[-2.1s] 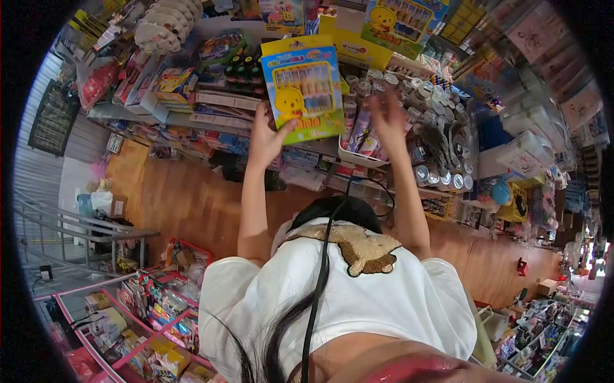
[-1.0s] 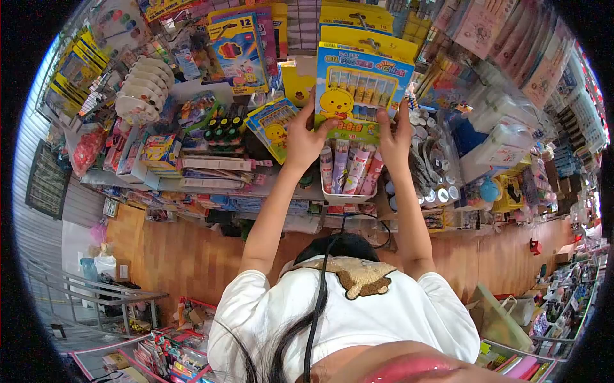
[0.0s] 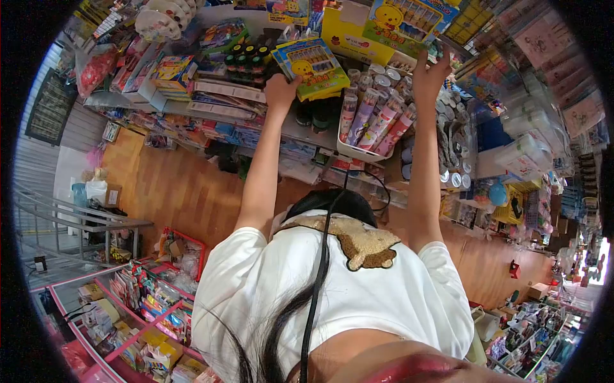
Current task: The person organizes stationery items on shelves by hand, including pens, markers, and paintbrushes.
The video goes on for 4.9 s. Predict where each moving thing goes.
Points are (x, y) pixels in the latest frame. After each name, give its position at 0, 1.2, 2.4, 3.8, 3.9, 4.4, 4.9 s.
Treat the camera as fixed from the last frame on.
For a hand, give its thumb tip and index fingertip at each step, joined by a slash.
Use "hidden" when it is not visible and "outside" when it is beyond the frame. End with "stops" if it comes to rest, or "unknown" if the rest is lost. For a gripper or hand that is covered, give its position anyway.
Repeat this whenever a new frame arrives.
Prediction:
wide yellow-and-blue oil pastel box: (310, 66) (328, 68) (411, 16) outside outside hidden hidden
wide yellow-and-blue oil pastel box: hidden (285, 60) (309, 66) (428, 57) (429, 51) (413, 27) (412, 29)
left hand: (303, 76)/(286, 89) (310, 90)/(298, 80) (311, 78)/(286, 78) (381, 93)/(372, 68) (379, 89)/(370, 66) (376, 56)/(364, 42) (320, 83)/(297, 85)
right hand: (421, 49)/(446, 48) (347, 84)/(370, 73) (414, 39)/(435, 48) (434, 88)/(446, 78) (433, 84)/(447, 74) (424, 48)/(438, 47) (419, 48)/(442, 58)

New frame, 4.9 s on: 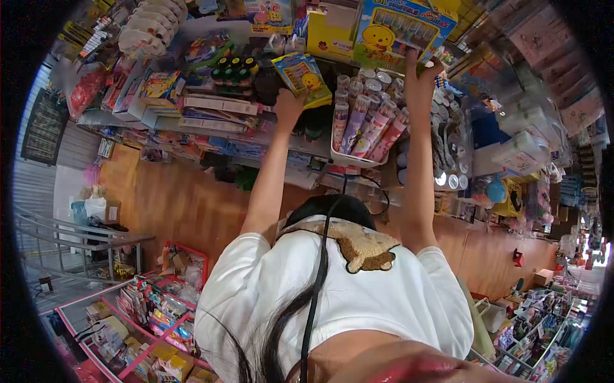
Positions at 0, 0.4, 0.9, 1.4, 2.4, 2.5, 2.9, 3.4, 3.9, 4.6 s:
wide yellow-and-blue oil pastel box: (401, 34) (369, 18) (369, 18) (369, 18) (369, 18) (369, 18) hidden hidden hidden hidden
narrow yellow-and-blue oil pastel box: (301, 78) (291, 95) (410, 88) (408, 44) (406, 36) (406, 36) hidden hidden hidden hidden
narrow yellow-and-blue oil pastel box: hidden (312, 92) (312, 92) (312, 92) (307, 90) (315, 92) (408, 90) (401, 49) (401, 37) (401, 37)
long clear paintbrush pack with pink tab: hidden hidden hidden hidden (221, 107) (221, 107) (221, 107) (221, 107) (221, 107) (206, 103)
left hand: (309, 92)/(286, 95) (290, 111)/(279, 102) (374, 131)/(359, 91) (356, 82)/(340, 68) (302, 116)/(296, 108) (307, 127)/(301, 116) (360, 124)/(349, 94) (353, 96)/(346, 80) (247, 109)/(241, 102) (252, 112)/(243, 99)
right hand: (409, 52)/(433, 59) (410, 109)/(422, 101) (406, 121)/(416, 105) (411, 62)/(422, 55) (388, 116)/(392, 113) (368, 127)/(372, 114) (398, 118)/(409, 101) (403, 74)/(415, 67) (409, 110)/(416, 104) (385, 129)/(387, 122)

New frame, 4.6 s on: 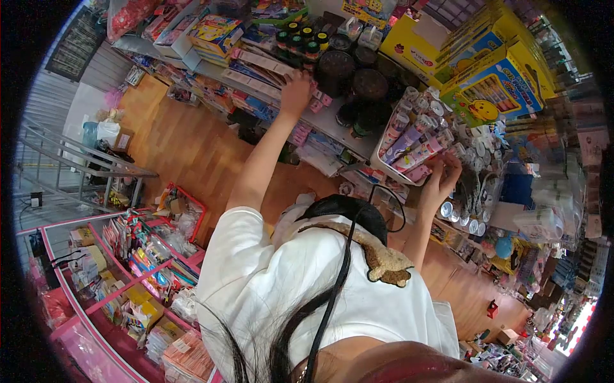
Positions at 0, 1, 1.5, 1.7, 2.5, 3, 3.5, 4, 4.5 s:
long clear paintbrush pack with pink tab: (269, 65) (592, 247) hidden hidden hidden hidden hidden hidden hidden
long clear paintbrush pack with pink tab: hidden (285, 73) (285, 73) (285, 73) (285, 73) (285, 73) (285, 73) (273, 77) (258, 75)
left hand: (307, 89)/(303, 72) (379, 208)/(390, 182) (559, 189)/(556, 174) (566, 176)/(562, 167) (559, 156)/(557, 146) (459, 169)/(462, 170) (299, 84)/(287, 84) (313, 96)/(311, 79) (292, 68)/(289, 62)
right hand: (441, 161)/(444, 155) (463, 188)/(466, 171) unknown

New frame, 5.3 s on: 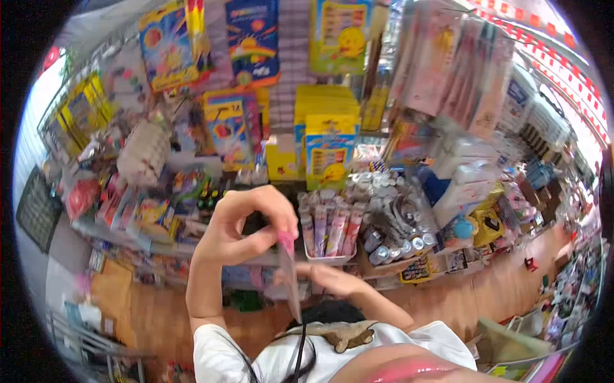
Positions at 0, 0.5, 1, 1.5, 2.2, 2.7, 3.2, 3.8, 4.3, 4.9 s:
long clear paintbrush pack with pink tab: (290, 276) (433, 104) (410, 74) (409, 73) (378, 55) (379, 65) (376, 49) hidden hidden hidden
long clear paintbrush pack with pink tab: hidden hidden hidden hidden hidden hidden (208, 236) (208, 236) (208, 236) (206, 250)
left hand: (275, 234)/(282, 230) (413, 85)/(406, 80) (408, 67)/(399, 63) (408, 69)/(400, 62) (378, 101)/(374, 100) (330, 148)/(333, 147) (285, 187)/(295, 186) (214, 242)/(213, 244) (238, 244)/(232, 254) (226, 251)/(225, 256)
right hand: (317, 274)/(283, 277) (433, 125)/(423, 124) (410, 63)/(405, 70) (412, 66)/(404, 73) (376, 56)/(376, 63) (380, 65)/(387, 74) (376, 12)/outside (393, 74)/(392, 61) (354, 235)/(347, 233) (332, 252)/(326, 252)

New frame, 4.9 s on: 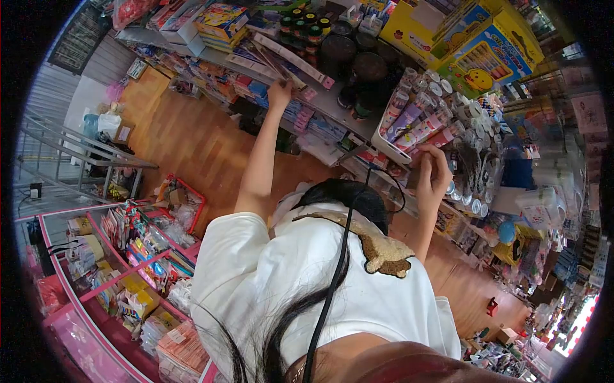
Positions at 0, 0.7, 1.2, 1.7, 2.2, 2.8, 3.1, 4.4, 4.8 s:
long clear paintbrush pack with pink tab: (273, 65) (346, 115) (521, 186) hidden hidden (576, 83) (578, 74) hidden hidden
long clear paintbrush pack with pink tab: hidden hidden (295, 55) (295, 55) (295, 55) (295, 55) (295, 55) (295, 55) (272, 63)
left hand: (291, 79)/(286, 85) (297, 141)/(293, 144) (363, 194)/(355, 189) (460, 189)/(461, 181) (505, 182)/(502, 184) unknown
right hand: (426, 154)/(420, 149) (412, 133)/(407, 121) (516, 133)/(495, 110) unknown

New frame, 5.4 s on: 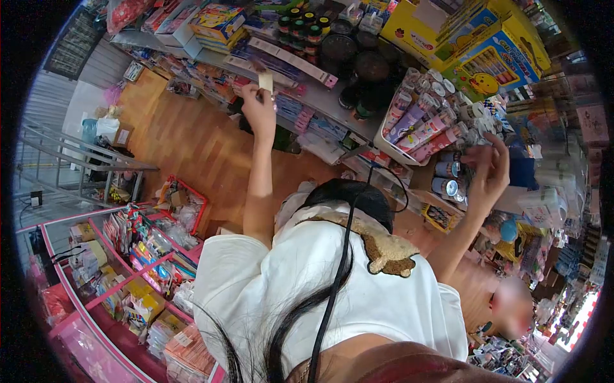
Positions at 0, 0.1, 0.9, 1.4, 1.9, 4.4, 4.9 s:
long clear paintbrush pack with pink tab: (262, 75) (258, 87) (440, 208) (528, 215) hidden hidden hidden
left hand: (265, 89)/(259, 89) (255, 94)/(251, 91) (428, 184)/(432, 169) (524, 170)/(532, 169) unknown
right hand: (487, 147)/(486, 135) (471, 139)/(467, 127) (407, 198)/(410, 188) (476, 206)/(474, 193) unknown

